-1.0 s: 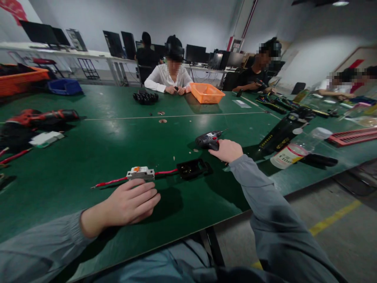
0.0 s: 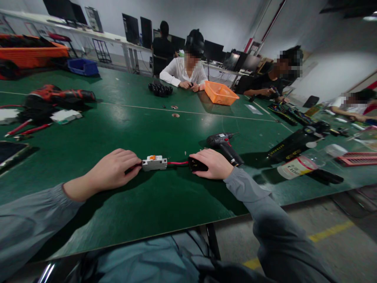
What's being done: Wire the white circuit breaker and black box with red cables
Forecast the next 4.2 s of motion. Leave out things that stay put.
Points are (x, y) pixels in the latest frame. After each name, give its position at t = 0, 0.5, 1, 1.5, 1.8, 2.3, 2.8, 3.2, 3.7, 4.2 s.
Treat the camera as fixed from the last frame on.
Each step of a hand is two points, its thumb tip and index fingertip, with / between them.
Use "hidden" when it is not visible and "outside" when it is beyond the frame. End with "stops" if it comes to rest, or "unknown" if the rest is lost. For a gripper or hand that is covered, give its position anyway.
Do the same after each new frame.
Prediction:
white circuit breaker: (155, 163) (155, 163) (156, 162) (151, 163) (147, 160) (135, 152) (136, 152) (135, 152) (131, 151) (113, 139)
black terminal box: (200, 164) (200, 162) (202, 162) (198, 158) (192, 153) (178, 144) (180, 144) (179, 143) (174, 141) (156, 130)
red cable with ring terminal: (131, 166) (130, 166) (127, 168) (123, 168) (119, 167) (107, 164) (107, 164) (107, 163) (104, 162) (89, 149)
red cable with ring terminal: (178, 164) (178, 164) (178, 161) (175, 162) (169, 156) (158, 147) (159, 147) (158, 147) (153, 145) (136, 134)
left hand: (138, 167)/(141, 166) (136, 170)/(138, 160) (108, 176)/(111, 171) (107, 175)/(109, 172) (103, 175)/(104, 173) (98, 173)/(95, 171) (94, 172)/(91, 165) (98, 171)/(93, 170) (100, 169)/(93, 171) (88, 155)/(77, 160)
right hand: (194, 173)/(190, 157) (199, 169)/(194, 153) (213, 169)/(209, 159) (205, 165)/(201, 160) (198, 158)/(196, 156) (185, 148)/(183, 143) (183, 158)/(179, 145) (178, 159)/(177, 143) (176, 156)/(173, 140) (154, 142)/(155, 128)

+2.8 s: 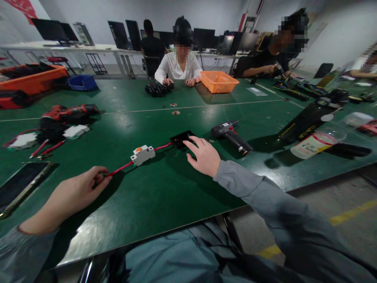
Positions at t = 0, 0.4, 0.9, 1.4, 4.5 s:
white circuit breaker: (143, 155) (142, 155) (138, 155) (120, 146) (107, 112)
black terminal box: (183, 140) (182, 140) (177, 138) (158, 131) (128, 100)
red cable with ring terminal: (119, 170) (119, 169) (116, 169) (100, 159) hidden
red cable with ring terminal: (163, 146) (162, 147) (157, 146) (139, 138) (110, 112)
left hand: (109, 179)/(105, 174) (113, 178)/(109, 178) (114, 176)/(109, 178) (101, 164)/(93, 170) unknown
right hand: (190, 154)/(183, 142) (185, 156)/(180, 140) (182, 152)/(177, 138) (159, 143)/(157, 129) (174, 183)/(169, 183)

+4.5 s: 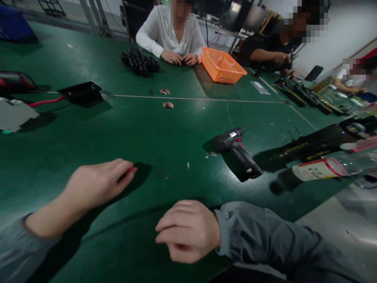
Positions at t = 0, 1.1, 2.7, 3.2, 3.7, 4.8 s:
white circuit breaker: (15, 115) (12, 107) hidden hidden (14, 131) (14, 131)
red cable with ring terminal: (47, 101) (47, 101) hidden hidden (91, 123) (175, 188)
right hand: (166, 243)/(157, 242) (189, 181)/(183, 182) (187, 179)/(180, 182) (187, 180)/(181, 183) (187, 182)/(182, 184) (180, 195)/(187, 193)

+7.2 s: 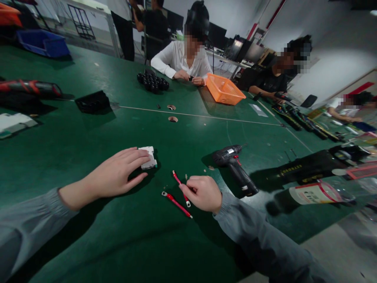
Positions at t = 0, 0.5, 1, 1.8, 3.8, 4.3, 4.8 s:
white circuit breaker: (147, 158) (166, 182) (162, 186) stops
black terminal box: (92, 102) (92, 102) (92, 101) (79, 104) (212, 177) stops
left hand: (145, 176)/(154, 161) (153, 196)/(168, 186) (92, 112)/(82, 95) (87, 108)/(69, 97) unknown
right hand: (181, 185)/(192, 195) (181, 185)/(192, 195) (182, 185)/(193, 195) (183, 185)/(193, 195) (206, 169)/(214, 173) (211, 168)/(213, 163) (182, 225)/(173, 223)

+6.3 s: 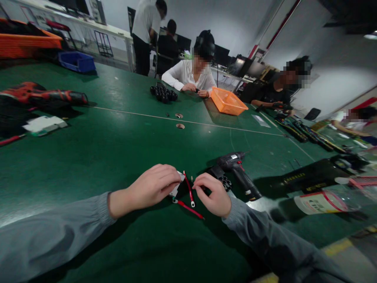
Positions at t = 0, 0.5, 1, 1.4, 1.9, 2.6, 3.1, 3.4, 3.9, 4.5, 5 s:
left hand: (175, 183)/(181, 181) (186, 194)/(192, 189) (188, 195)/(193, 192) (187, 193)/(189, 192) (187, 193)/(188, 191) (188, 194)/(188, 194) (187, 195)/(188, 193) (188, 195)/(189, 193) (187, 196)/(187, 194) (171, 185)/(172, 180) (175, 201)/(178, 168)
right hand: (197, 187)/(193, 189) (190, 197)/(190, 193) (193, 195)/(191, 195) (193, 195)/(191, 193) (191, 195)/(190, 192) (191, 197)/(191, 194) (192, 198)/(192, 195) (193, 197)/(192, 194) (192, 200)/(190, 195) (197, 191)/(193, 186) (197, 190)/(193, 186)

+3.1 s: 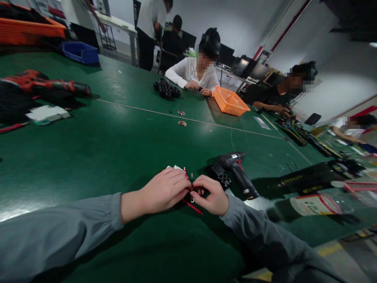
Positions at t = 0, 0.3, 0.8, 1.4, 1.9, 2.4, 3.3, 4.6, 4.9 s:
white circuit breaker: (177, 169) (177, 169) (177, 169) (175, 178) (173, 178) (173, 176) (166, 179) stops
red cable with ring terminal: (193, 207) (193, 207) (193, 207) (193, 207) (193, 207) (186, 207) (191, 211) (149, 187) (149, 192)
red cable with ring terminal: (189, 184) (189, 184) (189, 184) (189, 184) (189, 184) (189, 184) (195, 176) (200, 181) (198, 168)
left hand: (187, 191)/(188, 189) (188, 190)/(189, 188) (188, 192)/(187, 189) (172, 180)/(173, 175) (175, 195)/(179, 164) (171, 190)/(180, 160) (181, 211)/(194, 206) (141, 191)/(151, 177) (140, 190)/(152, 181)
right hand: (192, 194)/(192, 191) (193, 193)/(192, 190) (192, 196)/(190, 190) (197, 188)/(194, 182) (197, 186)/(193, 183) (190, 202)/(197, 205) (198, 188)/(194, 186) (190, 184)/(187, 173) (184, 193)/(178, 176)

